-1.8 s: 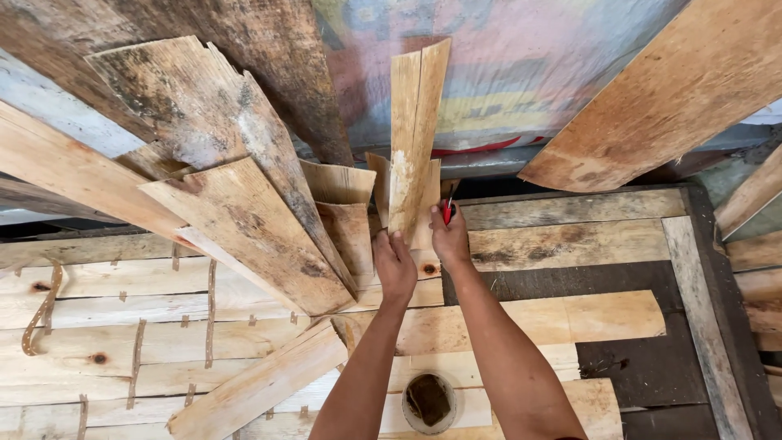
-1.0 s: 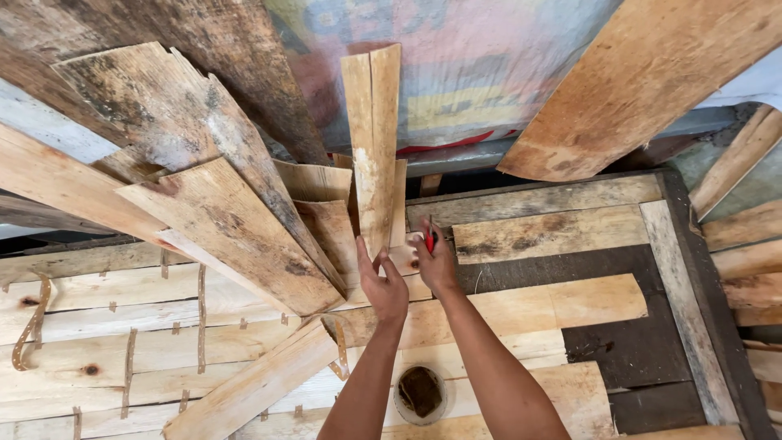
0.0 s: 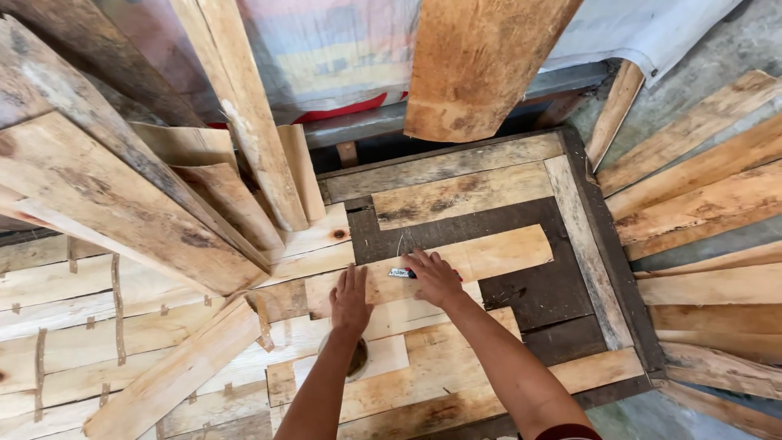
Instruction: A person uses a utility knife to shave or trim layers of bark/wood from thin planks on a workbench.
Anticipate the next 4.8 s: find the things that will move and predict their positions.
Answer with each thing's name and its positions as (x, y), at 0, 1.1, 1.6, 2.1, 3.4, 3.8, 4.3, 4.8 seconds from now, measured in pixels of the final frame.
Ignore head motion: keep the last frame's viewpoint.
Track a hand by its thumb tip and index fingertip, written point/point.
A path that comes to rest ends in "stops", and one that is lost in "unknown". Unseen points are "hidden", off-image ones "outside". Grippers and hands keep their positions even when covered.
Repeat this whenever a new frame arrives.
red utility knife: (412, 274) (433, 212) (434, 222) (435, 265) (478, 217) (513, 229) (524, 225) (492, 250)
long pale veneer strip: (430, 271) (447, 202) (448, 212) (451, 258) (449, 270) stops
dark-stained veneer strip: (462, 196) (462, 196) (462, 196) (461, 189) (454, 242) (455, 257) (445, 257) (455, 257)
left hand: (372, 307)/(363, 267) (386, 252)/(380, 218) (391, 223)/(382, 209) (386, 213)/(366, 202) (362, 233)/(361, 231) (406, 247)/(392, 226) (453, 263)/(446, 241) (448, 279)/(437, 228)
right hand: (418, 299)/(405, 255) (433, 235)/(422, 193) (435, 247)/(423, 205) (435, 290)/(424, 249) (476, 221)/(483, 200) (515, 235)/(527, 209) (525, 229)/(542, 206) (476, 269)/(486, 229)

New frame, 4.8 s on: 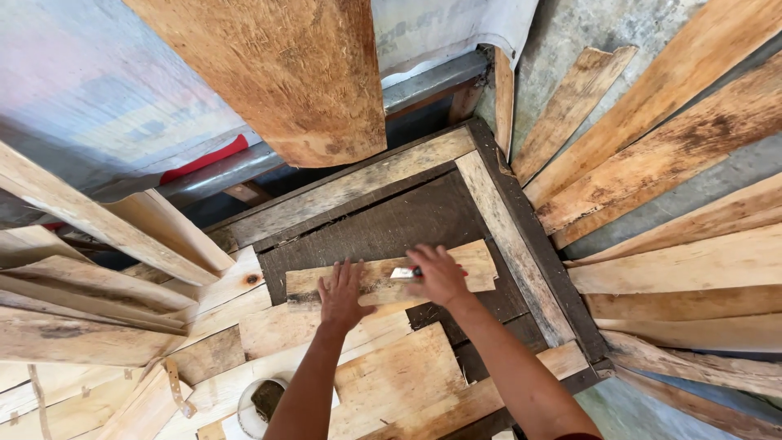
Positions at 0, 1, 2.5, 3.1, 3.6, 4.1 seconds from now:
red utility knife: (419, 273) (420, 369) (373, 303) (356, 248) (356, 238) (359, 240)
long pale veneer strip: (367, 310) (367, 310) (364, 299) (346, 241) (346, 230) (348, 232)
dark-stained veneer strip: (391, 281) (416, 383) stops
left hand: (378, 311)/(359, 259) (398, 416)/(370, 358) (311, 345)/(297, 300) (303, 294)/(285, 253) (303, 282)/(285, 243) (308, 283)/(288, 244)
right hand: (405, 295)/(410, 251) (404, 398)/(413, 340) (371, 323)/(349, 282) (357, 269)/(332, 229) (356, 259)/(331, 219) (358, 259)/(334, 220)

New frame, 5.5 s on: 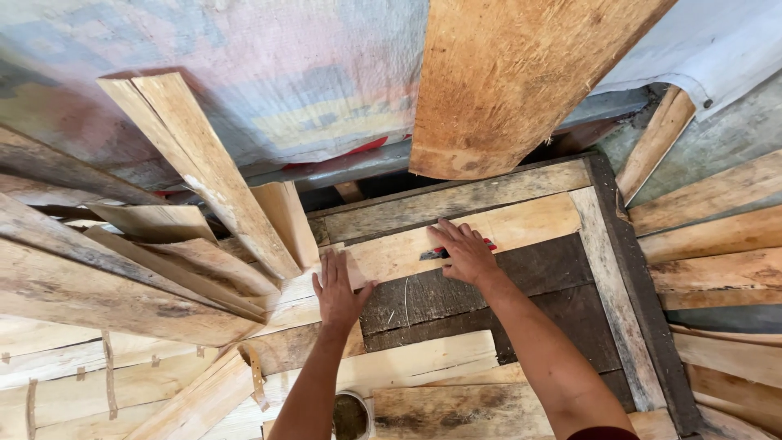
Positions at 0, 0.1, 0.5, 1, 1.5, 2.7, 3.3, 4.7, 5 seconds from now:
red utility knife: (452, 251) (452, 250) (453, 249) (452, 250) (477, 241) (515, 242) (518, 240) (500, 259) (456, 287)
left hand: (376, 285)/(340, 250) (378, 288)/(347, 256) (371, 282)/(350, 257) (369, 282)/(348, 257) (371, 281)/(345, 258) (368, 280)/(346, 259) (362, 271)/(344, 253) (352, 275)/(347, 252) (353, 275)/(348, 251)
right hand: (447, 272)/(431, 227) (447, 272)/(432, 226) (447, 270)/(432, 225) (447, 269)/(433, 224) (476, 246)/(477, 213) (513, 243)/(532, 219) (515, 242)/(534, 219) (494, 263)/(507, 247) (444, 280)/(451, 283)

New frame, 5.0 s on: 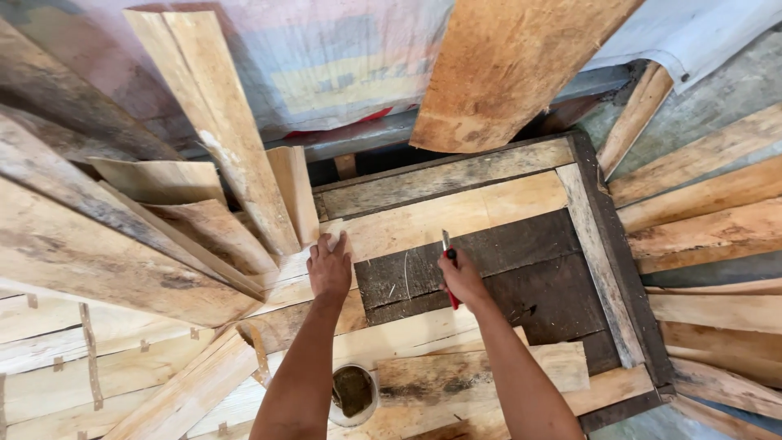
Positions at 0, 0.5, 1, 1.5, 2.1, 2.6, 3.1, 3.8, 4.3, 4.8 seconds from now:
red utility knife: (451, 264) (380, 254) (358, 247) (354, 249) stops
right hand: (439, 258)/(445, 261) (382, 270)/(385, 242) (361, 265)/(366, 232) (359, 266)/(363, 234) (358, 265)/(362, 234) stops

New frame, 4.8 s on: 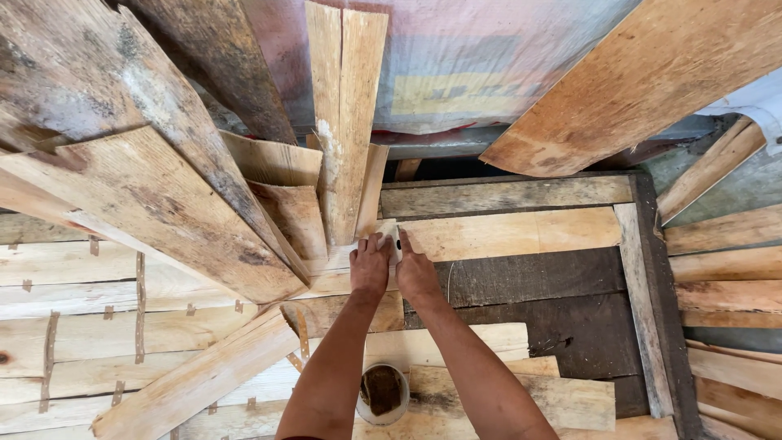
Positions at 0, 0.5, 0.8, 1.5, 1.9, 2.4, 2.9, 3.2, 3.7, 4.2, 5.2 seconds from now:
red utility knife: (400, 246) (400, 251) (400, 255) (401, 263) (400, 267) (402, 273) (403, 285) (415, 271) (403, 244) stops
right hand: (400, 264)/(408, 231) (400, 268)/(408, 234) (401, 274)/(408, 239) (400, 284)/(410, 247) (400, 286)/(409, 251) (402, 295)/(410, 258) (401, 305)/(413, 271) (413, 294)/(426, 258) (404, 257)/(409, 227) (403, 257)/(408, 227) (402, 264)/(405, 232)

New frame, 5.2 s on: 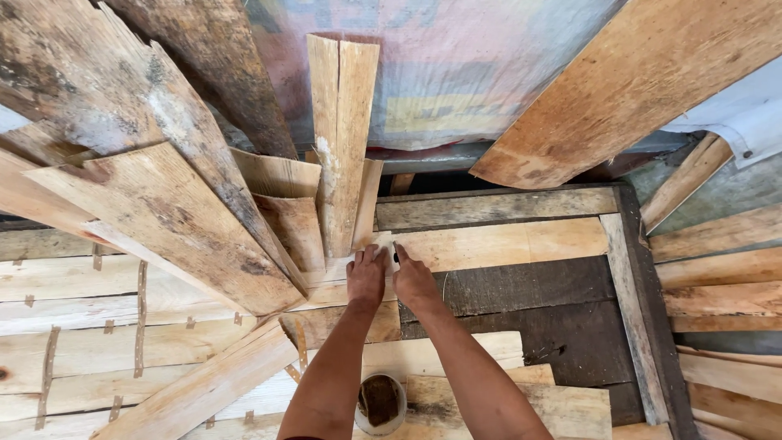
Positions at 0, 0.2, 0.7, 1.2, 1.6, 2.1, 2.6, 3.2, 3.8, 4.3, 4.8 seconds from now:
red utility knife: (396, 258) (397, 270) (400, 298) (400, 255) (397, 252) (396, 251) (397, 275) (410, 259) (399, 250) (395, 247) (392, 257)
right hand: (398, 274)/(401, 243) (398, 286)/(401, 256) (401, 316)/(407, 285) (401, 269)/(406, 239) (398, 265)/(402, 235) (396, 263)/(401, 233) (399, 289)/(401, 258) (413, 276)/(416, 249) (403, 262)/(403, 236) (400, 261)/(401, 235) (395, 273)/(398, 244)

